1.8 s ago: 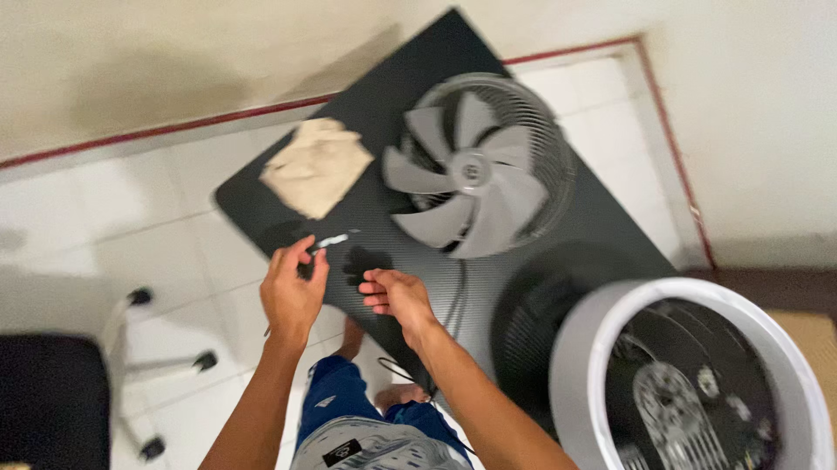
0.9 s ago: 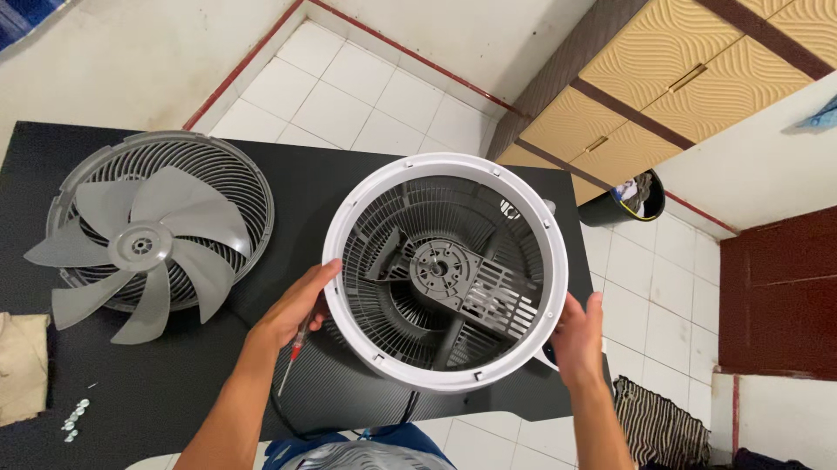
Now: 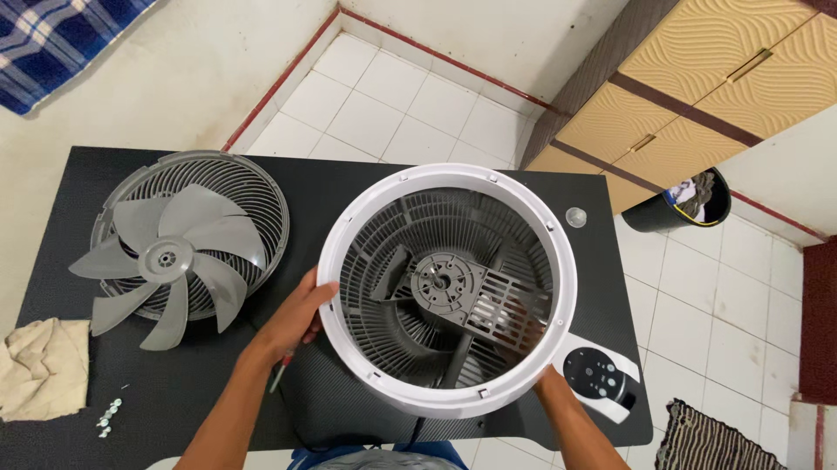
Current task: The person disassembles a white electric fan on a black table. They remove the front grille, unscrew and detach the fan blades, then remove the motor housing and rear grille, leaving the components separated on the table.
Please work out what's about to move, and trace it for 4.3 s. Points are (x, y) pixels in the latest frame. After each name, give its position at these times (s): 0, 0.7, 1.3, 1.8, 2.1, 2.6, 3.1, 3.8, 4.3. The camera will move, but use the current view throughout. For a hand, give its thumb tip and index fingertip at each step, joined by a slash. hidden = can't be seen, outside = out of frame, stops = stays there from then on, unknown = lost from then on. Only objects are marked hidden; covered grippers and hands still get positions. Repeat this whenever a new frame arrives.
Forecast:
white electric fan body: (449, 290) (515, 300) (524, 274) (443, 281) (386, 302) (409, 291) (432, 290) (419, 302) (426, 305)
red and dark screwdriver: (285, 363) (358, 412) (421, 396) (312, 366) (234, 403) (272, 394) hidden hidden (160, 462)
left hand: (332, 282)/(333, 279) (391, 335)/(401, 355) (460, 330)/(462, 351) (336, 262)/(352, 265) (274, 306)/(272, 288) (297, 311)/(304, 328) (339, 291)/(336, 307) (270, 316)/(263, 300) (242, 372)/(257, 379)
right hand: (482, 332)/(489, 301) (599, 338)/(590, 310) (566, 270)/(576, 255) (468, 263)/(467, 255) (369, 295)/(364, 283) (365, 298)/(353, 287) (344, 254)/(324, 249) (349, 324)/(342, 309) (341, 372)/(330, 357)

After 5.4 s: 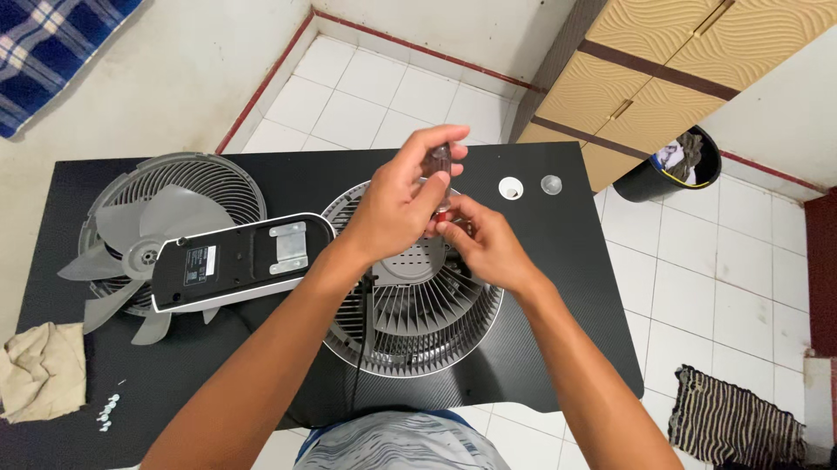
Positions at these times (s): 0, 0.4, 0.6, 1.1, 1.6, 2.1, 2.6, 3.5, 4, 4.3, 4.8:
red and dark screwdriver: (439, 189) (453, 199) (458, 202) (490, 215) (485, 209) (480, 204) (500, 235) (507, 231) hidden hidden hidden
left hand: (443, 177)/(462, 134) (455, 192)/(478, 155) (461, 198)/(488, 161) (490, 216)/(534, 199) (501, 224)/(529, 189) (484, 237)/(498, 223) (512, 220)/(526, 202) (533, 236)/(534, 207) (505, 226)/(510, 199) (511, 225)/(523, 205) (524, 209)/(530, 180)
right hand: (442, 226)/(436, 214) (448, 229)/(447, 223) (449, 231)/(448, 225) (456, 241)/(459, 228) (460, 247)/(460, 250) (467, 230)/(475, 207) (470, 234)/(479, 218) (478, 240)/(482, 226) (471, 239)/(473, 229) (474, 239)/(485, 241) (481, 223)/(486, 222)

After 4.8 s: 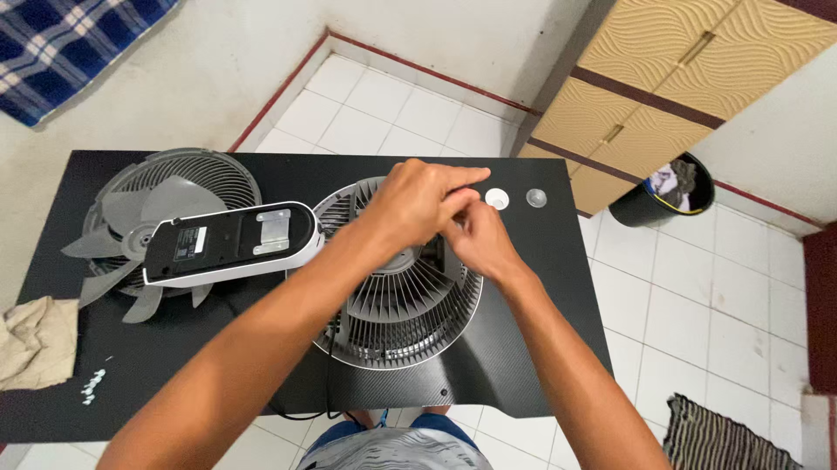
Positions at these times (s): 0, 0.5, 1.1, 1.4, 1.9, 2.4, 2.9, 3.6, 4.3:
red and dark screwdriver: hidden (459, 199) (447, 193) (447, 195) (433, 197) (449, 195) (442, 200) (441, 198) (437, 193)
left hand: (471, 198)/(480, 174) (449, 200)/(471, 179) (459, 194)/(460, 167) (445, 201)/(464, 176) (443, 193)/(462, 165) (448, 200)/(464, 168) (447, 201)/(467, 172) (447, 201)/(457, 179) (444, 203)/(442, 176)
right hand: (443, 217)/(449, 217) (439, 223)/(437, 214) (439, 217)/(438, 205) (433, 220)/(434, 212) (433, 217)/(433, 196) (432, 217)/(435, 205) (429, 221)/(429, 211) (430, 222)/(434, 210) (425, 220)/(429, 199)

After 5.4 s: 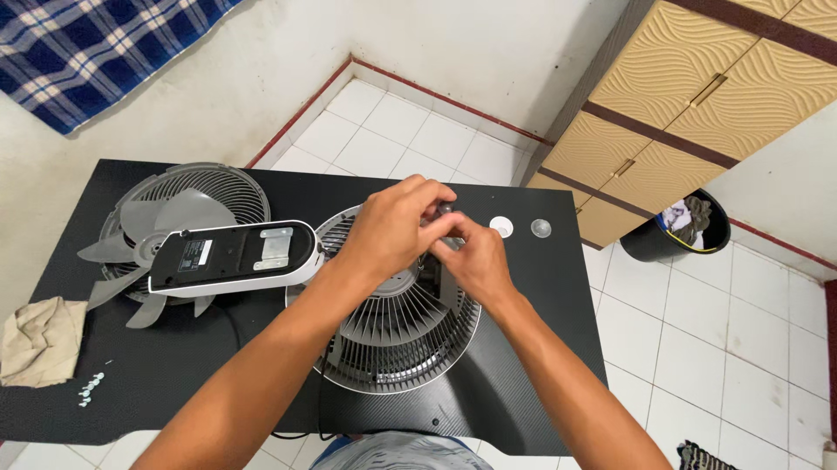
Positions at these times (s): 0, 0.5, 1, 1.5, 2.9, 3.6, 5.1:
red and dark screwdriver: (442, 214) (441, 222) (447, 222) (461, 218) (438, 218) (425, 215) (426, 215)
left hand: (460, 220)/(453, 195) (450, 226)/(453, 205) (457, 221)/(467, 182) (459, 222)/(475, 191) (447, 225)/(445, 189) (443, 214)/(443, 191) (442, 221)/(435, 190)
right hand: (427, 239)/(436, 224) (427, 245)/(435, 230) (434, 247)/(441, 237) (441, 239)/(446, 230) (417, 276)/(430, 255) (416, 269)/(424, 254) (421, 271)/(427, 263)

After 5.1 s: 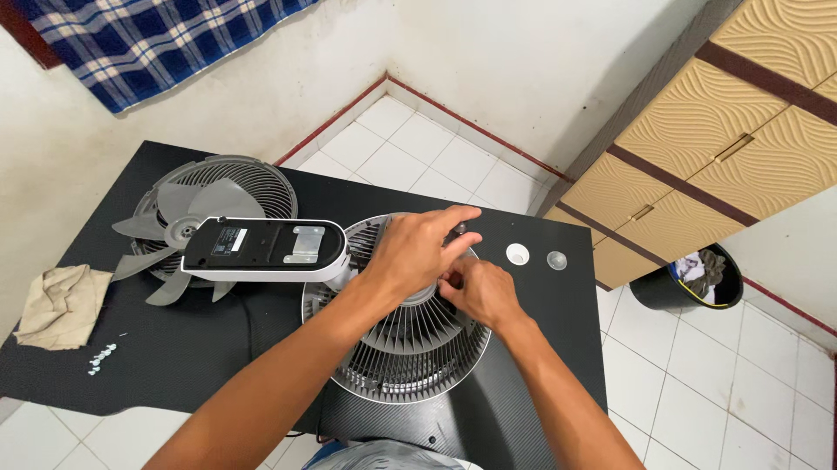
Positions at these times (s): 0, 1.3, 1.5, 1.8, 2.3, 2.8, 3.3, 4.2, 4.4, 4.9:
red and dark screwdriver: (458, 234) (253, 291) (157, 362) (79, 437) (17, 439) (31, 426) (22, 432) (202, 398) (221, 383) (246, 368)
small silver screw: hidden hidden (225, 326) (142, 393) (106, 402) (76, 410) (79, 391) stops
left hand: (478, 240)/(474, 210) (283, 275)/(280, 259) (186, 345)/(182, 331) (99, 415)/(97, 408) (25, 422)/(20, 423) (39, 412)/(33, 412) (35, 414)/(10, 411) (285, 359)/(286, 359) (286, 338)/(285, 335) (287, 320)/(283, 293)
right hand: (442, 287)/(448, 281) (318, 271)/(311, 277) (215, 323)/(211, 334) (120, 397)/(120, 413) (91, 422)/(99, 417) (48, 414)/(62, 405) (39, 404)/(52, 398) (346, 287)/(386, 252) (348, 284)/(390, 247) (350, 287)/(397, 253)

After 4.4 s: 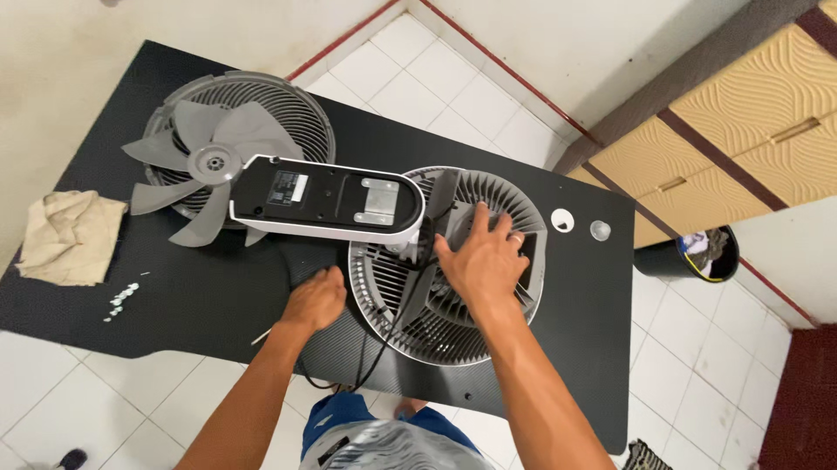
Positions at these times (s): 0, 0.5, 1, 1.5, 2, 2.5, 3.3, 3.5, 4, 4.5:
red and dark screwdriver: (272, 330) (296, 317) (319, 304) stops
left hand: (338, 289)/(335, 285) (335, 268)/(331, 239) (494, 265)/(477, 217) (532, 273)/(490, 196) (533, 264)/(483, 202) (532, 268)/(483, 202) (380, 273)/(407, 167) (370, 257)/(404, 168) (368, 262)/(406, 177) (368, 261)/(405, 178)
right hand: (436, 242)/(484, 205) (439, 246)/(490, 212) (514, 271)/(519, 248) (534, 277)/(544, 248) (524, 277)/(521, 248) (524, 276)/(523, 249) (527, 268)/(457, 243) (525, 255)/(437, 254) (537, 267)/(440, 249) (536, 262)/(440, 251)

